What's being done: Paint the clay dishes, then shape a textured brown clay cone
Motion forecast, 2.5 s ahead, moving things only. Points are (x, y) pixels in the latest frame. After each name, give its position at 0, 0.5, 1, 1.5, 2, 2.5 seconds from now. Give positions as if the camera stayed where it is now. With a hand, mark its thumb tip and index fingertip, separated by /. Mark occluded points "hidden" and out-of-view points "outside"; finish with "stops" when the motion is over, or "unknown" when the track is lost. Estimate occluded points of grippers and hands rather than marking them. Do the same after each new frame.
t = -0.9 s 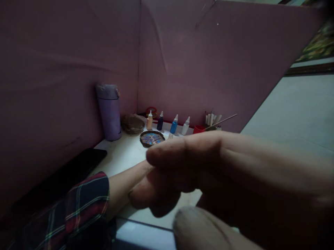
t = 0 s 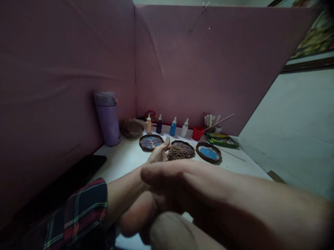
textured brown clay cone: (180, 153) (178, 154) (180, 154) (181, 153) (182, 154) (185, 161)
left hand: (171, 137)/(179, 146) (169, 137)/(176, 146) (171, 139)/(179, 145) (175, 143)/(181, 143) (180, 147)/(183, 147) (186, 153)/(184, 154)

